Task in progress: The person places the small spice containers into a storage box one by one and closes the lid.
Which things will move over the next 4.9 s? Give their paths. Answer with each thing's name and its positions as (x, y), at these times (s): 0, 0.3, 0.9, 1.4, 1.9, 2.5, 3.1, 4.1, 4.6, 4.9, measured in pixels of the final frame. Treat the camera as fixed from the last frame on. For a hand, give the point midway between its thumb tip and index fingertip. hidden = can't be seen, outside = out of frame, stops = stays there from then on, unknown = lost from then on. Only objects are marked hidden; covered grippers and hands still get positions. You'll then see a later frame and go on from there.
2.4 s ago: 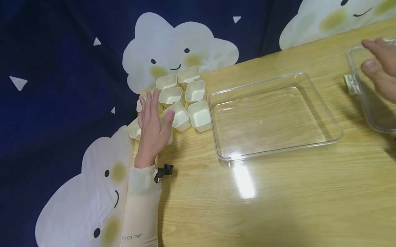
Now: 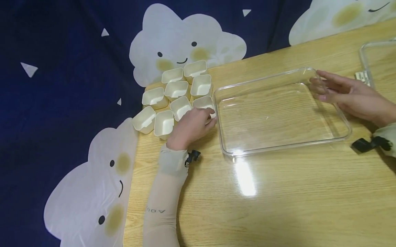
small cream spice container: (205, 107) (205, 107) (205, 110) (205, 110) (203, 113) (198, 107) (207, 105) (244, 99) (288, 106) (312, 113)
left hand: (214, 118) (204, 115) (201, 118) (199, 117) (198, 121) (193, 115) (207, 110) (250, 104) (291, 115) (315, 124)

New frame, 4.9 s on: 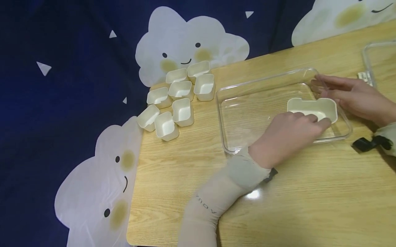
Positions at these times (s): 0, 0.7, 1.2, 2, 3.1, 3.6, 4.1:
small cream spice container: (312, 111) (322, 122) (322, 125) (323, 125) (320, 127) stops
left hand: (316, 123) (332, 133) (337, 137) (338, 139) (307, 111) (259, 97) unknown

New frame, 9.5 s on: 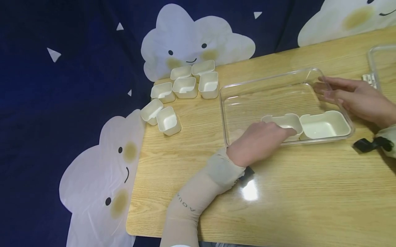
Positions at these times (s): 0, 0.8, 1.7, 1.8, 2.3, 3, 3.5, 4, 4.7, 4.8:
left hand: (287, 136) (295, 146) (293, 145) (293, 144) (294, 143) (262, 109) (233, 110) (196, 113) (161, 122) (159, 121)

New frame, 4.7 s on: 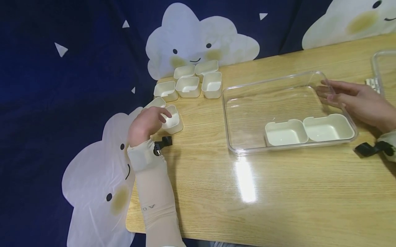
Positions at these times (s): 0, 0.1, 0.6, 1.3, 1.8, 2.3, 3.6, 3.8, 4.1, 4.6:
small cream spice container: (171, 119) (171, 119) (171, 119) (181, 115) (193, 109) (200, 106) (229, 99) (238, 106) (244, 111) (247, 126)
left hand: (164, 120) (162, 120) (160, 121) (177, 117) (195, 114) (205, 110) (236, 108) (243, 115) (248, 121) (249, 132)

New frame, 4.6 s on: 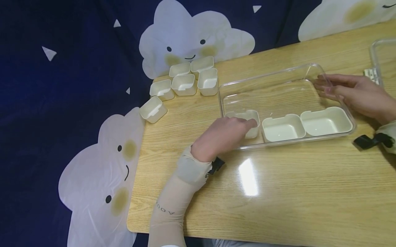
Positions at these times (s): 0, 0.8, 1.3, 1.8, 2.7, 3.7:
small cream spice container: (243, 123) (247, 130) (247, 132) (248, 131) (246, 135) (246, 135)
left hand: (246, 129) (257, 143) (258, 145) (257, 144) (238, 117) unknown

